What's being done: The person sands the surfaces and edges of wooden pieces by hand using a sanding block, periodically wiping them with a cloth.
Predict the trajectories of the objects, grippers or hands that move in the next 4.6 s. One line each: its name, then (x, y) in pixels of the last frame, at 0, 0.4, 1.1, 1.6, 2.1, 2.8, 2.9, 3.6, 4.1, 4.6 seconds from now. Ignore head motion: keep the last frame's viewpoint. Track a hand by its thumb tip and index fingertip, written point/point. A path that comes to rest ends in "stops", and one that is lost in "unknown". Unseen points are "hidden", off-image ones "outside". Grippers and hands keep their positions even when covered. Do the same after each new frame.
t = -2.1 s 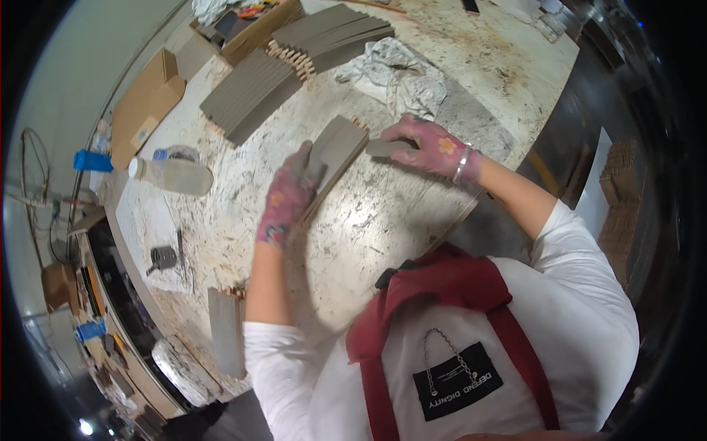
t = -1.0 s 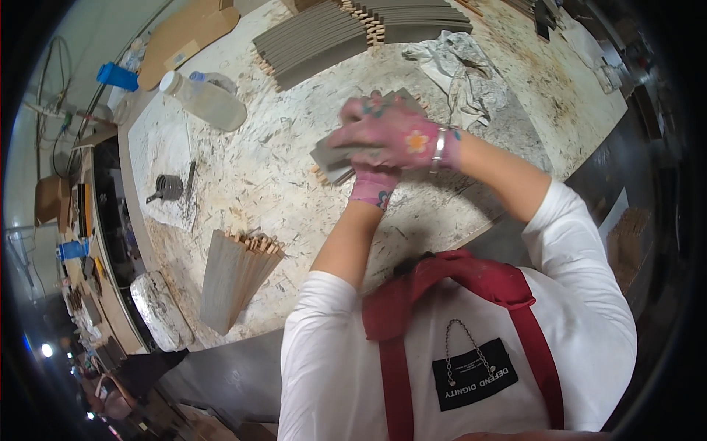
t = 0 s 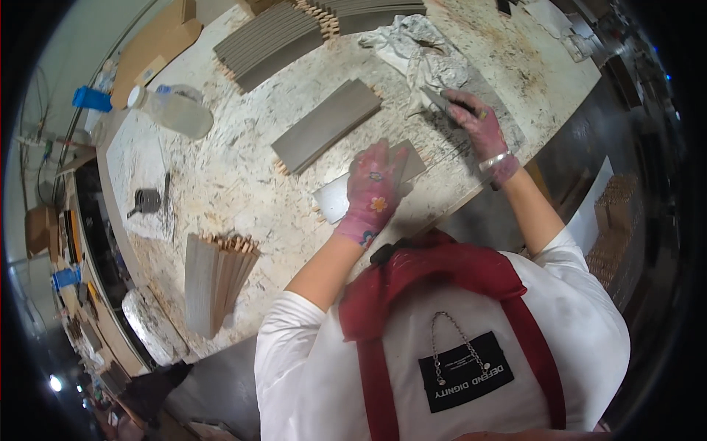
small gray sanding block: (440, 101) (332, 211) (379, 143) (372, 129) (431, 126) (392, 147) (408, 163) (434, 151) (312, 221) (336, 220)
gray wooden slat with dowels: (368, 181) (373, 177) (352, 189) (360, 186) (359, 183) (368, 190) (370, 190) (360, 196) (365, 193) (366, 189)
left hand: (409, 188)/(407, 151) (403, 185)/(394, 161) (360, 212)/(322, 181) (334, 226)/(308, 195) (334, 190)/(323, 164) (369, 211)/(366, 174) (368, 212)/(366, 176) (407, 212)/(421, 191) (417, 215)/(405, 178) (415, 205)/(407, 180)
right hand: (449, 107)/(444, 93) (351, 216)/(334, 205) (384, 151)/(381, 133) (381, 140)/(378, 121) (443, 133)/(433, 122) (393, 155)/(391, 141) (408, 176)/(407, 160) (445, 153)/(437, 145) (325, 231)/(318, 220) (355, 227)/(345, 222)

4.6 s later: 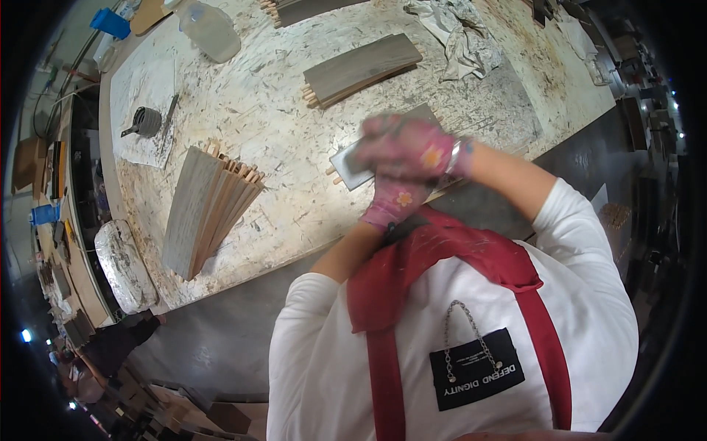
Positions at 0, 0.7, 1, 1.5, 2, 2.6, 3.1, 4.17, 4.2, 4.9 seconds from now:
small gray sanding block: (359, 160) (335, 118) (374, 106) (451, 88) (436, 93) (450, 79) (346, 110) (306, 121) (305, 120) (306, 126)
gray wooden slat with dowels: (383, 147) (382, 149) (366, 157) (388, 141) (391, 141) (254, 163) (176, 207) (195, 213) stops
left hand: (432, 170)/(427, 143) (431, 175)/(431, 154) (365, 176)/(342, 135) (371, 161)/(359, 130) (411, 112)/(405, 99) (281, 184)/(222, 133) (185, 224)/(149, 174) (157, 149)/(158, 148) (154, 151)/(157, 148) (171, 176)/(172, 164)
right hand: (378, 171)/(368, 164) (344, 136)/(335, 122) (379, 122)/(378, 100) (457, 93)/(453, 83) (447, 97)/(437, 89) (469, 79)/(449, 74) (365, 108)/(347, 99) (324, 116)/(314, 112) (324, 115)/(314, 111) (322, 125)/(314, 116)

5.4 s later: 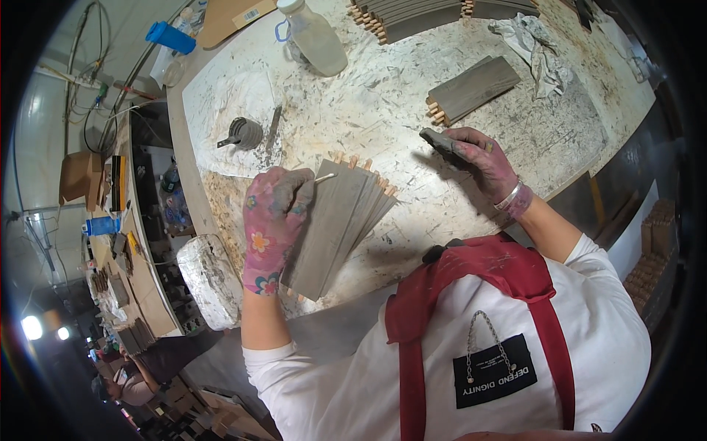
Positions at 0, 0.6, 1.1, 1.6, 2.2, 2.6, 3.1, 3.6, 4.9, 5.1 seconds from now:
small gray sanding block: (441, 144) (440, 147) (450, 140) (478, 117) (547, 96) (530, 64) (535, 91) (448, 113) (550, 83) (552, 88)
gray wooden slat with dowels: (326, 227) (326, 227) (326, 227) (323, 211) (327, 226) stops
left hand: (306, 189)/(308, 175) (257, 165)/(257, 159) (239, 179)/(237, 167) (327, 238)/(292, 195) (451, 174)/(426, 129) (482, 102)/(454, 65) (485, 98)/(460, 59) (499, 113)/(485, 85) (470, 103)/(461, 65) (475, 98)/(469, 61)
right hand: (461, 143)/(443, 135) (460, 147)/(443, 139) (465, 139)/(447, 132) (485, 113)/(465, 111) (535, 116)/(529, 98) (521, 68)/(517, 63) (528, 100)/(525, 92) (454, 114)/(437, 111) (539, 98)/(537, 82) (542, 104)/(539, 88)

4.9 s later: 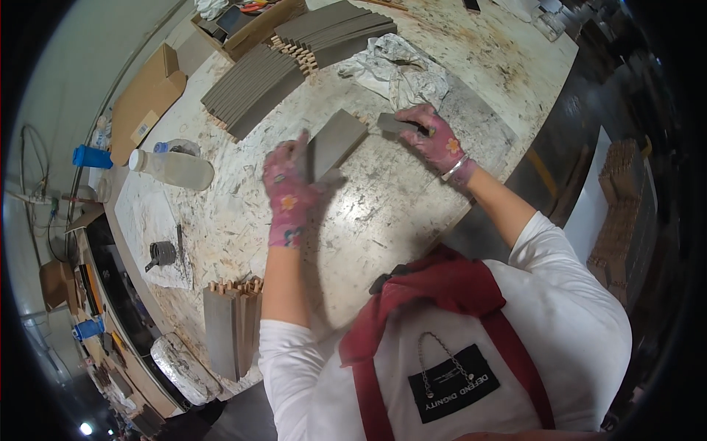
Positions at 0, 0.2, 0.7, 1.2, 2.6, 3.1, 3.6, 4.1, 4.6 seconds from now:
small gray sanding block: (395, 125) (395, 132) (391, 115) (340, 109) (278, 199) (397, 136) (397, 166) stops
gray wooden slat with dowels: (326, 151) (324, 152) (320, 154) (331, 154) (331, 161) (322, 162) (316, 167) stops
crumpled white cloth: (398, 71) (398, 71) (398, 71) (398, 71) (398, 71) (398, 71) (389, 63) (239, 163) (221, 298)
left hand: (326, 174)/(306, 138) (327, 169)/(312, 131) (327, 166)/(297, 129) (338, 175)/(307, 138) (379, 181)/(363, 161) (366, 172)/(354, 139) (291, 288)/(271, 273) (251, 323)/(208, 316) (248, 323)/(211, 322)
right hand: (402, 135)/(397, 117) (404, 143)/(398, 126) (397, 123)/(393, 111) (342, 117)/(344, 104) (297, 188)/(286, 194) (410, 127)/(407, 128) (407, 85)/(408, 62) (248, 156)/(227, 128) (250, 281)/(227, 294)

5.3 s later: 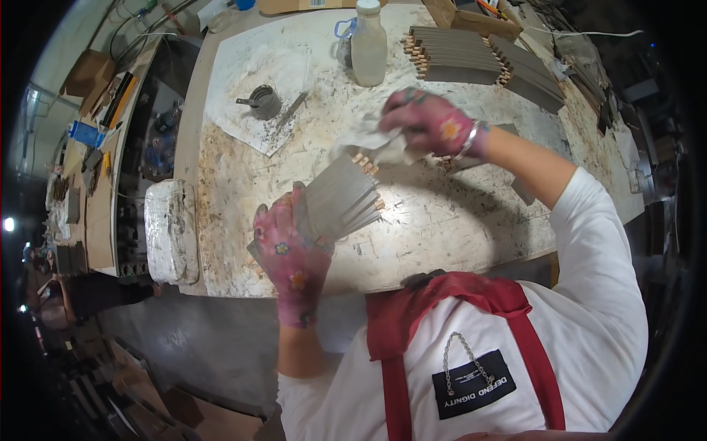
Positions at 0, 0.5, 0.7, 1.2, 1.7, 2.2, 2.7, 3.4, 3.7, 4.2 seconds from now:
gray wooden slat with dowels: (481, 146) (481, 146) (481, 146) (473, 147) (473, 149) (470, 154) (475, 147) (472, 148) (481, 146) (457, 145)
crumpled white cloth: (376, 138) (523, 114) (533, 118) (498, 121) (470, 126) (434, 129) (411, 128) (473, 74) (568, 127) (450, 139)
left hand: (332, 224)/(297, 188) (374, 237)/(361, 199) (445, 199)/(433, 153) (450, 166)/(433, 134) (497, 181)/(496, 150) (491, 183)/(490, 156) (488, 188)/(484, 170) (488, 184)/(493, 153) (441, 139)/(435, 118) (417, 137)/(420, 136)
right hand: (407, 138)/(386, 132) (551, 104)/(542, 95) (542, 108)/(540, 100) (500, 137)/(501, 129) (476, 131)/(470, 113) (435, 140)/(427, 127) (418, 150)/(413, 132) (485, 87)/(487, 68) (574, 124)/(574, 119) (431, 182)/(425, 176)

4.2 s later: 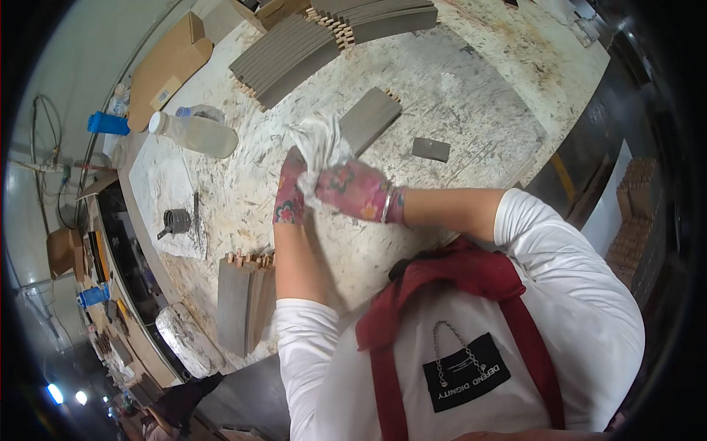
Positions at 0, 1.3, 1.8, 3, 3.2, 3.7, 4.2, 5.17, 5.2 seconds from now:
small gray sanding block: (431, 149) (429, 146) (456, 111) (384, 98) (419, 124) (391, 136) (447, 93) (422, 131) (422, 132)
gray wooden slat with dowels: (351, 132) (337, 123) (352, 130) (353, 133) (352, 134) (348, 137) (338, 138) (234, 300) (234, 300)
crumpled white cloth: (320, 152) (459, 73) stops
left hand: (307, 155)/(313, 149) (322, 127)/(319, 124) (364, 154)/(336, 108) (375, 142)/(345, 107) (374, 141)/(346, 106) (316, 128)/(314, 118) (361, 149)/(345, 106) (255, 307)/(210, 285) (255, 306)/(209, 285)
right hand: (329, 203)/(323, 198) (430, 159)/(426, 134) (459, 111)/(445, 97) (376, 102)/(391, 96) (413, 127)/(423, 120) (393, 153)/(388, 124) (453, 99)/(449, 82) (429, 124)/(418, 115) (428, 125)/(417, 116)

